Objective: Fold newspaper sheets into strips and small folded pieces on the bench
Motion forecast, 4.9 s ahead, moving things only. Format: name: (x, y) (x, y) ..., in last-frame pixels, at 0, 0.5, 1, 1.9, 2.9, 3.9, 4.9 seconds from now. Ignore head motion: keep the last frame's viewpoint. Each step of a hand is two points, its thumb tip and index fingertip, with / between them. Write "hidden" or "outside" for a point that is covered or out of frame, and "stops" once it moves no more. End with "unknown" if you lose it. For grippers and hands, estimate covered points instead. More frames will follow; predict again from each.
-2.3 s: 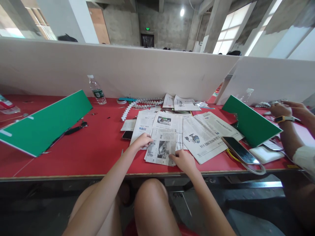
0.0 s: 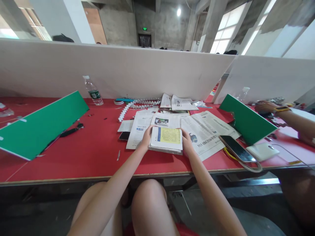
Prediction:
folded newspaper sheet with yellow panel: (166, 140) (171, 133) (173, 128) (169, 125) (169, 128) (151, 130) (158, 126)
left hand: (158, 131)/(159, 128) (160, 136)/(161, 134) (162, 136)/(163, 135) (153, 128)/(155, 127) (155, 129)/(151, 133) (151, 134)/(150, 134) (154, 132)/(156, 129)
right hand: (177, 135)/(175, 132) (183, 129)/(181, 131) (188, 127)/(187, 128) (184, 131)/(183, 131) (185, 131)/(184, 131) (154, 125)/(153, 122) (154, 138)/(153, 133)

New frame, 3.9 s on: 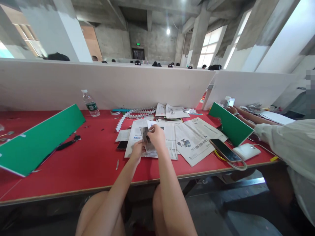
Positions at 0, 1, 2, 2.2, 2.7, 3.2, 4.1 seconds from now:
folded newspaper sheet with yellow panel: (149, 138) (155, 134) (152, 136) (155, 139) (159, 142) (158, 142) (158, 144)
left hand: (149, 141)/(148, 141) (151, 139)/(153, 137) (148, 137)/(149, 138) (150, 138)/(152, 137) (155, 139)/(158, 138) (154, 142)/(155, 139) (154, 143)/(156, 142)
right hand: (150, 133)/(150, 130) (152, 145)/(150, 140) (152, 143)/(151, 138) (162, 134)/(164, 128) (164, 131)/(161, 131) (161, 138)/(161, 135) (163, 139)/(162, 127)

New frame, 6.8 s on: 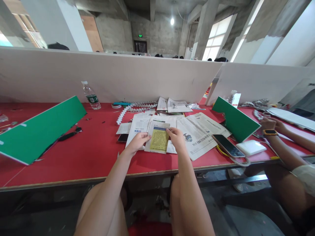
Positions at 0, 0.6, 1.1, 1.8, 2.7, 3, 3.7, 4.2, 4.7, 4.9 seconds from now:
folded newspaper sheet with yellow panel: (158, 138) (158, 134) (155, 132) (149, 126) (155, 136) (156, 139) (171, 132) (151, 141) stops
left hand: (154, 136)/(155, 138) (153, 132)/(154, 134) (150, 130)/(150, 133) (146, 128)/(146, 129) (143, 130)/(140, 121) (154, 135)/(156, 136) (143, 130)/(144, 127) (142, 138)/(144, 131) (147, 142)/(145, 135) (147, 143)/(145, 137)
right hand: (166, 128)/(165, 132) (164, 129)/(164, 135) (162, 132)/(162, 137) (161, 133)/(160, 135) (167, 128)/(164, 128) (159, 132)/(155, 134) (180, 124)/(177, 124) (210, 134)/(221, 132) (219, 143)/(230, 137) (219, 143)/(230, 137)

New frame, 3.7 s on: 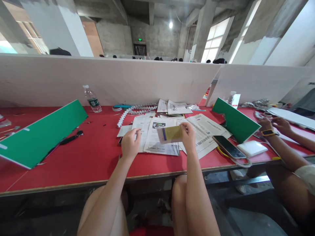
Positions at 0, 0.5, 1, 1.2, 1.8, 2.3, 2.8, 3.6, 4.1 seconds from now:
folded newspaper sheet with yellow panel: (170, 134) (151, 143) stops
smartphone: (228, 147) (230, 147) (224, 143) (224, 143) (203, 142) (199, 148) (199, 147) (197, 144) hidden
left hand: (143, 133)/(144, 130) (143, 140)/(144, 133) (147, 145)/(145, 138) (147, 145)/(145, 139) (147, 148)/(147, 141) stops
right hand: (180, 126)/(177, 126) (210, 135)/(221, 133) (219, 144)/(229, 138) (219, 144)/(230, 138) (199, 144)/(211, 136) (204, 144)/(204, 140) (200, 144)/(203, 138) (193, 152)/(204, 139) unknown

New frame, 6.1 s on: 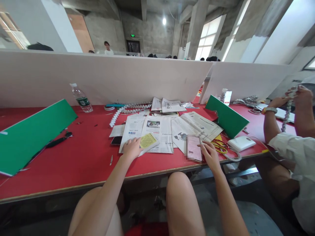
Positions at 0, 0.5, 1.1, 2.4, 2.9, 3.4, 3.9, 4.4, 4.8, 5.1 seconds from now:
right hand: (202, 145)/(198, 146) (194, 150)/(198, 139) (194, 150)/(195, 142) (194, 150)/(194, 142) (194, 150)/(195, 141) (187, 151)/(197, 140) unknown

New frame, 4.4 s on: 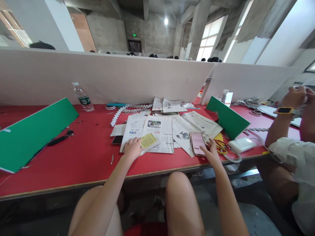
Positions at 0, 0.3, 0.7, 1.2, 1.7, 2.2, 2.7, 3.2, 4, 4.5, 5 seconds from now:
folded newspaper sheet with yellow panel: (148, 142) (148, 142) (148, 143) (148, 142) (148, 143) (148, 142) (148, 142) (149, 144) (156, 151) stops
left hand: (143, 148)/(142, 139) (143, 148)/(142, 139) (143, 148)/(143, 139) (143, 148)/(143, 139) (143, 148)/(143, 139) (143, 148)/(143, 139) (143, 148)/(143, 139) (144, 150)/(145, 138) (149, 149)/(152, 142) stops
right hand: (201, 147)/(208, 138) (200, 147)/(208, 138) (201, 147)/(208, 138) (199, 147)/(206, 139) (202, 147)/(207, 138) (206, 154)/(205, 143) (204, 147)/(204, 143) (201, 152)/(203, 143) (204, 144)/(198, 144) (204, 145)/(198, 143) (205, 146)/(199, 142)

